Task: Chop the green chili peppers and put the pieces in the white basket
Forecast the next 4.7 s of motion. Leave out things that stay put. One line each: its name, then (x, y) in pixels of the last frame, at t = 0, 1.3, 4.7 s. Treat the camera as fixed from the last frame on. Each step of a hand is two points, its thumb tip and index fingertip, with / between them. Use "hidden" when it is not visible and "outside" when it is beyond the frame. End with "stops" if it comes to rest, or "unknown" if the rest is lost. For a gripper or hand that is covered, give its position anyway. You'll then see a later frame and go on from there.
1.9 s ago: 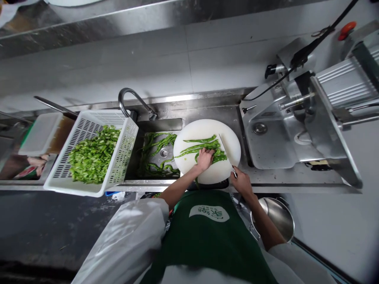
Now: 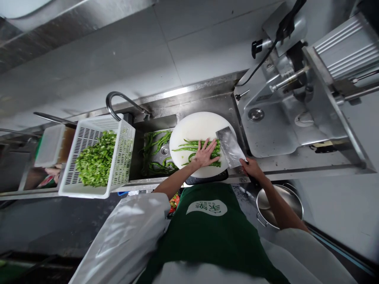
steel cleaver with black handle: (232, 148) (226, 157) (216, 157)
left hand: (219, 158)/(217, 143) (218, 157)/(215, 142) (211, 155)/(206, 142)
right hand: (237, 159)/(243, 164) (230, 168)/(235, 174) (217, 176)/(220, 183)

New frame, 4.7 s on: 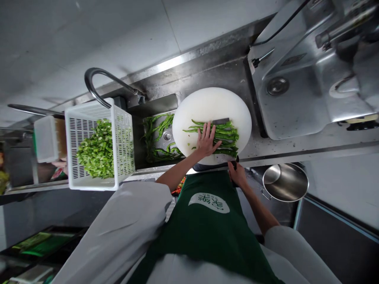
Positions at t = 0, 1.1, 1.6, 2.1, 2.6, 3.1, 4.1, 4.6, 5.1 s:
steel cleaver with black handle: (226, 142) (225, 141) (222, 142) (217, 143) (214, 145) (210, 146) (202, 152) (200, 151) (200, 146)
bunch of green chili peppers: (218, 137) (219, 136) (220, 139) (219, 141) (218, 143) (217, 139) (213, 140) (211, 132) (210, 129)
left hand: (221, 141)/(214, 126) (207, 151)/(204, 136) (209, 140)/(206, 127) (208, 140)/(206, 127) (204, 140)/(202, 127) (204, 140)/(202, 126) (200, 140)/(195, 125) (199, 139)/(196, 125) (197, 137)/(195, 124)
right hand: (228, 163)/(232, 170) (227, 160)/(231, 167) (225, 162)/(230, 168) (219, 163)/(222, 173) (216, 166)/(218, 175) (211, 164)/(213, 168) (205, 163)/(208, 170) (202, 159)/(204, 166) (197, 154)/(198, 159)

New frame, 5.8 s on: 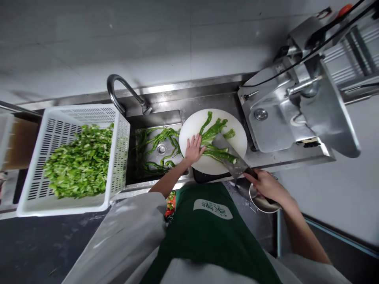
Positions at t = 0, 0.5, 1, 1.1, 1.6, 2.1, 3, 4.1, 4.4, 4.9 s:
steel cleaver with black handle: (231, 156) (267, 153) (255, 142) (252, 141) (247, 142) (238, 141) (232, 141) (227, 143) (221, 133) (218, 139)
bunch of green chili peppers: (214, 140) (216, 143) (212, 142) (213, 141) (219, 148) (214, 143) (210, 145) stops
left hand: (204, 147)/(202, 136) (221, 141)/(226, 142) (204, 123)/(206, 122) (205, 127)/(208, 124) (221, 160)/(220, 141) (221, 153)/(217, 133) (218, 136)/(219, 136) (219, 149)/(213, 137) (218, 147)/(212, 136) (212, 148)/(207, 138)
right hand: (245, 175)/(252, 182) (275, 175)/(281, 184) (260, 163)/(263, 166) (257, 161)/(259, 164) (251, 161)/(253, 165) (242, 163)/(244, 166) (239, 159)/(239, 160) (234, 162)/(235, 163) (229, 149)/(230, 150) (226, 159)/(227, 160)

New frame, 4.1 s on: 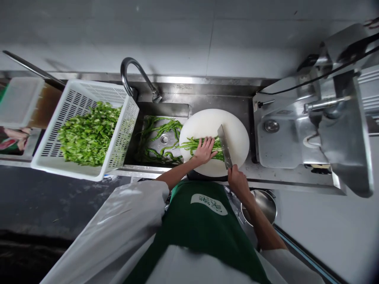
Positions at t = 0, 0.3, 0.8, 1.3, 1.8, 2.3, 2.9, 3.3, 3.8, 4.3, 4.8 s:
steel cleaver with black handle: (225, 148) (222, 136) (217, 141) (216, 147) (214, 139) (206, 138) (202, 139) (197, 141) (191, 142) (199, 141) (196, 143)
bunch of green chili peppers: (205, 147) (206, 148) (206, 145) (206, 146) (206, 146) (207, 146) (208, 146) (208, 145) (206, 146) (212, 144) (214, 143)
left hand: (217, 151)/(214, 138) (215, 150)/(212, 137) (209, 149)/(207, 138) (207, 150)/(203, 138) (203, 147)/(200, 135) (202, 148)/(199, 136) (197, 147)/(194, 135) (195, 148)/(193, 137) (190, 151)/(184, 139) (195, 153)/(195, 141) (191, 160)/(190, 158)
right hand: (227, 167)/(229, 169) (226, 154)/(227, 155) (220, 163)/(222, 164) (221, 166)/(223, 168) (216, 160)/(218, 161) (210, 158)/(212, 158) (205, 159)/(207, 160) (201, 161)/(203, 162) (199, 162)/(201, 163) (206, 158)/(208, 159) (202, 161)/(205, 161)

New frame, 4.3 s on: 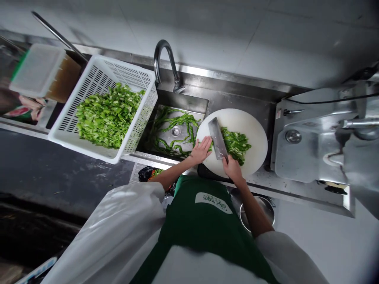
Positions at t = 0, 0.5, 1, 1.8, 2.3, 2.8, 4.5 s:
steel cleaver with black handle: (218, 140) (215, 141) (216, 140) (207, 145) (259, 148) (248, 150) (218, 156)
bunch of green chili peppers: (232, 145) (233, 144) (233, 144) (233, 144) (235, 145) (235, 144) (220, 137)
left hand: (211, 151)/(212, 139) (206, 157)/(205, 155) (204, 150)/(204, 150) (201, 151)/(201, 151) (224, 141)/(220, 130) (232, 154)/(228, 138) (224, 149)/(220, 134)
right hand: (223, 158)/(224, 159) (219, 161)/(221, 161) (221, 160)/(222, 161) (216, 166)/(217, 167) (256, 172)/(258, 173) (248, 173)/(247, 174) (212, 172)/(217, 175)

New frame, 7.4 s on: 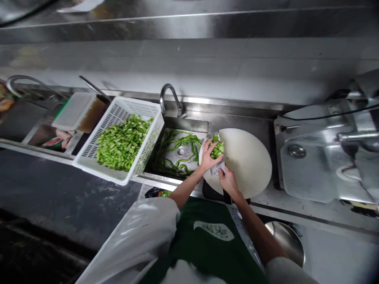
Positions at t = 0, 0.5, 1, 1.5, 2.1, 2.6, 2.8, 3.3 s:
steel cleaver with black handle: (216, 158) (126, 137) (237, 161) (244, 167) stops
bunch of green chili peppers: (216, 147) (125, 144) (127, 142) hidden hidden hidden hidden hidden
handful of whole green chili peppers: hidden hidden hidden hidden (164, 160) (164, 160) (164, 160) (176, 149)
left hand: (223, 155)/(219, 143) (116, 139)/(110, 138) (135, 137)/(123, 134) (152, 140)/(156, 137) (170, 168)/(172, 167) (168, 168)/(169, 164) (168, 169)/(172, 162) (178, 159)/(179, 156)
right hand: (220, 169)/(220, 173) (137, 152)/(139, 151) (233, 181)/(241, 179) (236, 183)/(244, 183) (197, 203)/(199, 206) (203, 212)/(202, 213) (208, 216)/(206, 219) (208, 216)/(207, 218)

